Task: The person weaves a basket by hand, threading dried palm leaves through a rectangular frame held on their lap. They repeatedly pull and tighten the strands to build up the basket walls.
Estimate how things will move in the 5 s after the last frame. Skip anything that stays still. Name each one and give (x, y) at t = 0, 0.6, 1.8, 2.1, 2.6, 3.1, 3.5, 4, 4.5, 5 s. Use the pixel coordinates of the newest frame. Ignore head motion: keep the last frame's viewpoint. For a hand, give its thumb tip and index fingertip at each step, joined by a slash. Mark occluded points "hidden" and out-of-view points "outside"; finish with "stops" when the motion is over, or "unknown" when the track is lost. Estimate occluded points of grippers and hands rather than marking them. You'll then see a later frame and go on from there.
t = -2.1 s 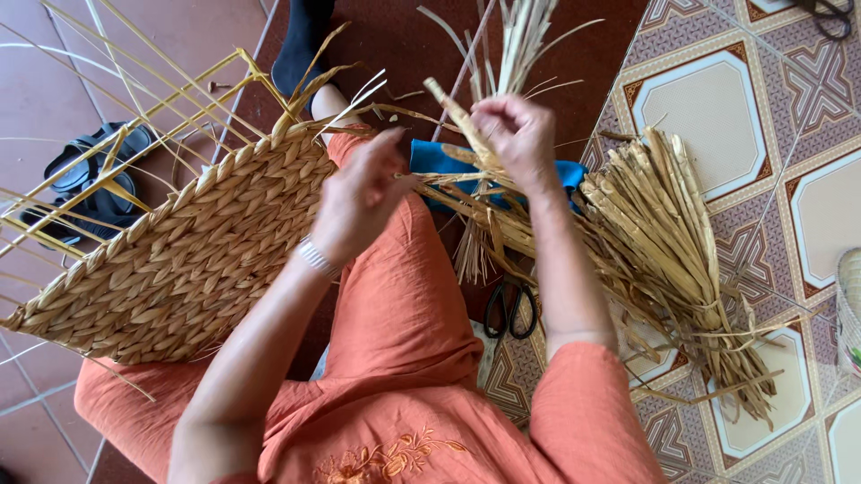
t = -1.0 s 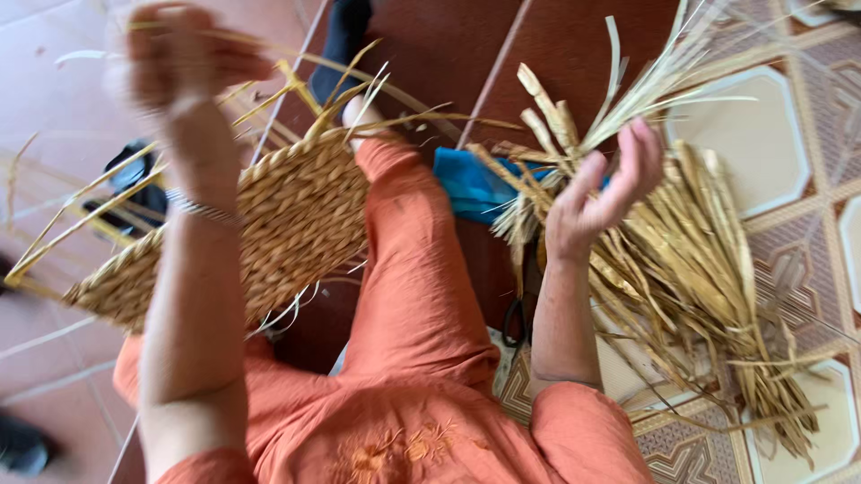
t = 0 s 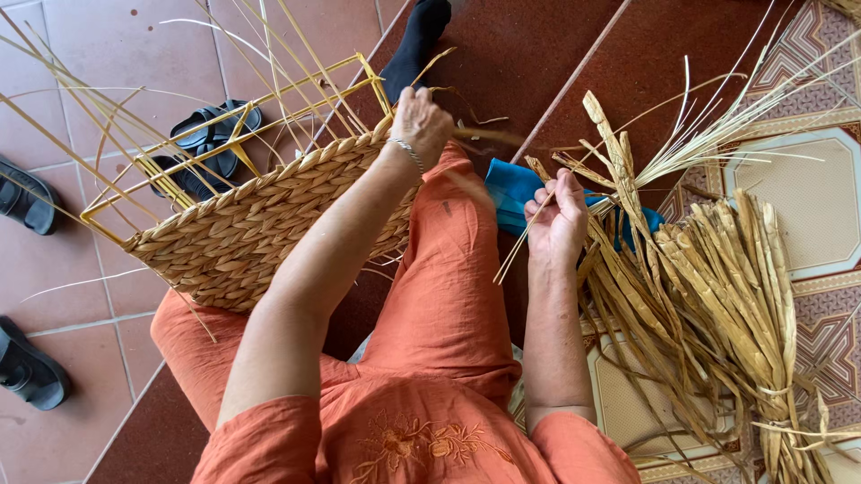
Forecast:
single thin pale strip: (527, 231) (450, 204) (450, 204) (448, 200) (447, 189) (446, 188) (453, 198) stops
left hand: (440, 136)/(432, 132) (400, 112)/(404, 83) (359, 131)/(370, 127) (333, 142)/(355, 137) (393, 183)/(397, 157) (384, 115)/(371, 113) (380, 132)/(359, 117) (361, 130)/(368, 126) (352, 154)/(360, 154) (376, 213)/(376, 194)
right hand: (567, 174)/(562, 172) (415, 140)/(415, 129) (414, 132)/(409, 123) (410, 117)/(407, 110) (392, 100)/(395, 102) (402, 75)/(379, 107) (401, 107)/(394, 90) (409, 98)/(406, 107) (412, 76)/(405, 96) (406, 121)/(400, 101)

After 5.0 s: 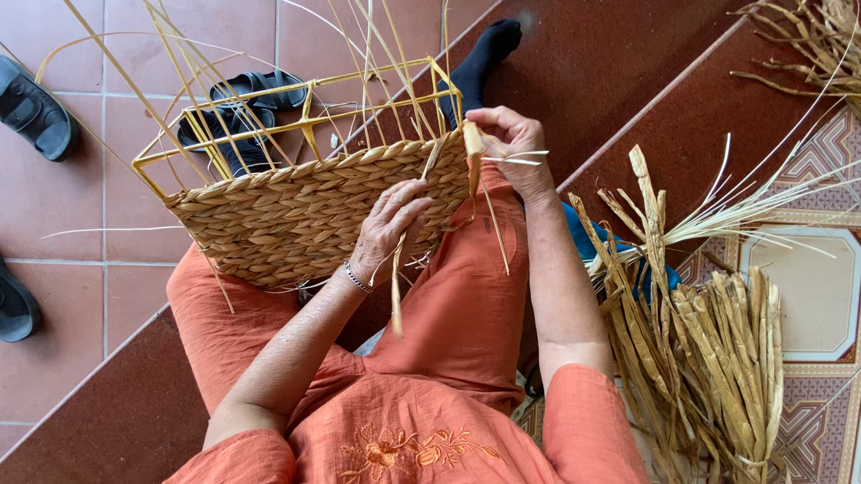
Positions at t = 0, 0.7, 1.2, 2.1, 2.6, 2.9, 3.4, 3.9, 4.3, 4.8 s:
woven basket on yellow rectangular frame: (316, 177) (314, 177) (315, 178) (312, 174) (310, 177) (310, 175) (311, 172) (309, 175) (324, 176) (340, 185)
left hand: (421, 215)/(427, 197) (433, 148)/(430, 127) (442, 188)/(451, 154) (395, 155)/(392, 157) (395, 158)/(376, 155) (394, 156)/(381, 156) (385, 151)/(374, 154) (379, 153)/(362, 154) (351, 147)/(323, 156) (333, 167)/(330, 163)
right hand: (470, 134)/(469, 114) (451, 124)/(455, 120) (443, 124)/(446, 120) (439, 111)/(447, 112) (448, 112)/(469, 115) (470, 106)/(473, 119) (494, 157)/(491, 170) (439, 124)/(445, 119) (442, 119)/(455, 107) (574, 219)/(587, 217)

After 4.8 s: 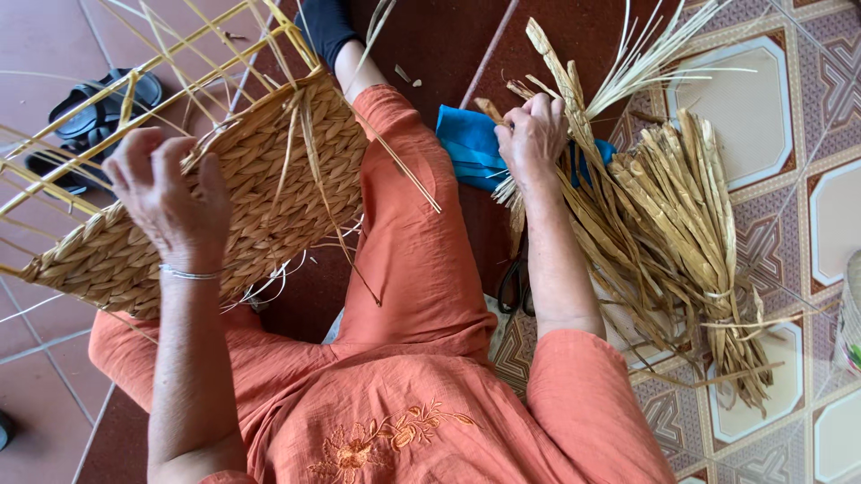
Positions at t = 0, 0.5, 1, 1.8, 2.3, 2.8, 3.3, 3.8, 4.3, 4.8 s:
woven basket on yellow rectangular frame: (215, 181) (177, 192) (199, 188) (186, 189) stops
long dried palm leaf: (552, 168) (419, 207) (36, 294) (172, 218) (174, 218) (169, 221) (173, 223) (174, 345) (267, 247) (161, 344)
left hand: (206, 164)/(197, 160) (334, 177)/(334, 161) outside (310, 101)/(307, 93) (305, 129)/(308, 91) (288, 109)/(287, 97) (282, 66)/(281, 72) (303, 142)/(291, 118) (266, 144)/(256, 138) (299, 177)/(278, 154)
right hand: (496, 126)/(508, 119) (342, 203)/(343, 175) (329, 79)/(321, 54) (323, 99)/(325, 95) (306, 67)/(309, 57) (304, 78)/(284, 72) (304, 78)/(301, 72) (288, 80)/(285, 80) (285, 75)/(292, 78) (283, 82)/(270, 81)

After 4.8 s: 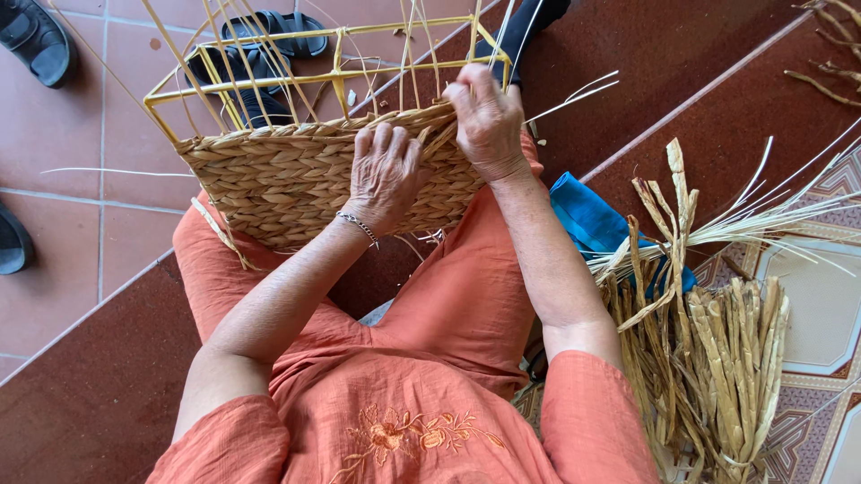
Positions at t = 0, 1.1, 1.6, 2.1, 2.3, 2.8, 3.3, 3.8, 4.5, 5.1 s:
long dried palm leaf: (242, 258) (320, 154) (343, 210) (309, 186) (282, 135) (267, 145) (267, 151) (272, 158) (250, 162) (272, 163)
left hand: (420, 172)/(417, 146) (442, 83)/(440, 83) (430, 149)/(433, 144) (389, 150)/(353, 99) (354, 115)/(281, 63) (408, 127)/(409, 78) (409, 122)/(404, 104) (401, 122)/(389, 104) (375, 109)/(368, 110) (418, 90)/(414, 87)
right hand: (457, 92)/(452, 86) (464, 94)/(460, 87) (446, 90)/(444, 83) (441, 96)/(438, 93) (441, 101)/(436, 98) (439, 103)/(449, 98) (443, 91)/(457, 91) (447, 72)/(462, 72) (430, 118)/(427, 96) (441, 96)/(436, 86)

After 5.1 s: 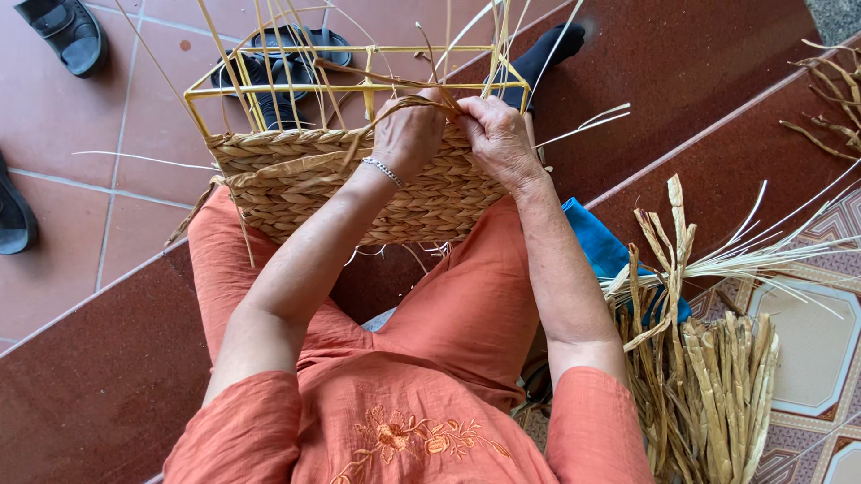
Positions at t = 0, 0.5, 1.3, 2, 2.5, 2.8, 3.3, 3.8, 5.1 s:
long dried palm leaf: (289, 167) (286, 230) (354, 199) (337, 200) (337, 200) (337, 200) (341, 200) hidden hidden
long dried palm leaf: hidden hidden hidden (628, 278) (569, 233) (458, 229) (153, 216) (282, 165) (271, 161)
left hand: (437, 109)/(433, 106) (441, 166)/(439, 140) (372, 133)/(357, 144) (288, 138)/(276, 137) (449, 214)/(452, 191) (387, 156)/(404, 154) (90, 99)/(76, 76) (440, 130)/(434, 124) (390, 119)/(382, 122)
right hand: (460, 116)/(456, 107) (444, 118)/(443, 112) (442, 107)/(449, 106) (638, 239)/(648, 235) (535, 204)/(540, 199) (422, 206)/(429, 189) (451, 128)/(452, 110) (456, 143)/(458, 137) (440, 140)/(432, 119)

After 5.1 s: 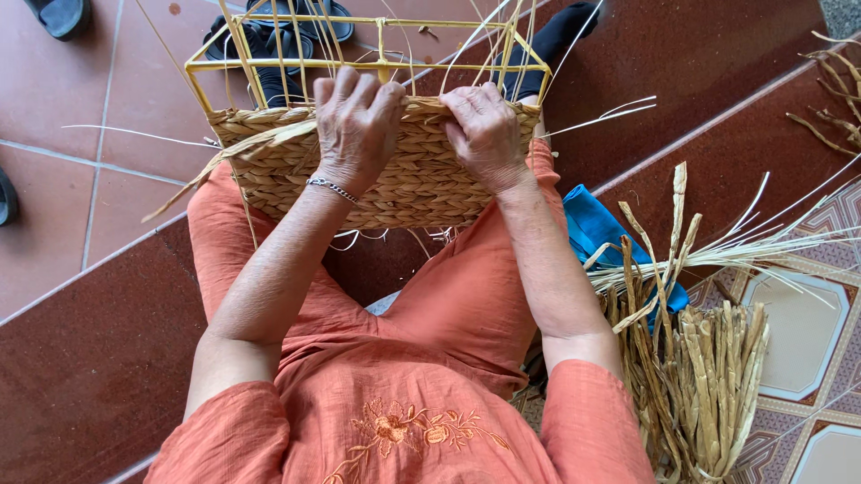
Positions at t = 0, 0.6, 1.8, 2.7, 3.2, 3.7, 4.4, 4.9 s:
long dried palm leaf: (276, 136) (286, 148) (266, 179) (283, 134) (247, 90) (292, 94) (292, 103) (209, 141)
left hand: (401, 96)/(393, 99) (430, 79)/(439, 48) (369, 128)/(369, 77) (377, 138)/(375, 138) (401, 122)/(411, 116) (396, 104)/(403, 91) (354, 96)/(381, 110) (342, 108)/(332, 107)
right hand: (452, 120)/(446, 97) (461, 112)/(457, 95) (441, 104)/(437, 103) (438, 89)/(428, 77) (433, 97)/(435, 91) (437, 95)/(437, 87) (430, 88)/(428, 82) (412, 100)/(417, 98)

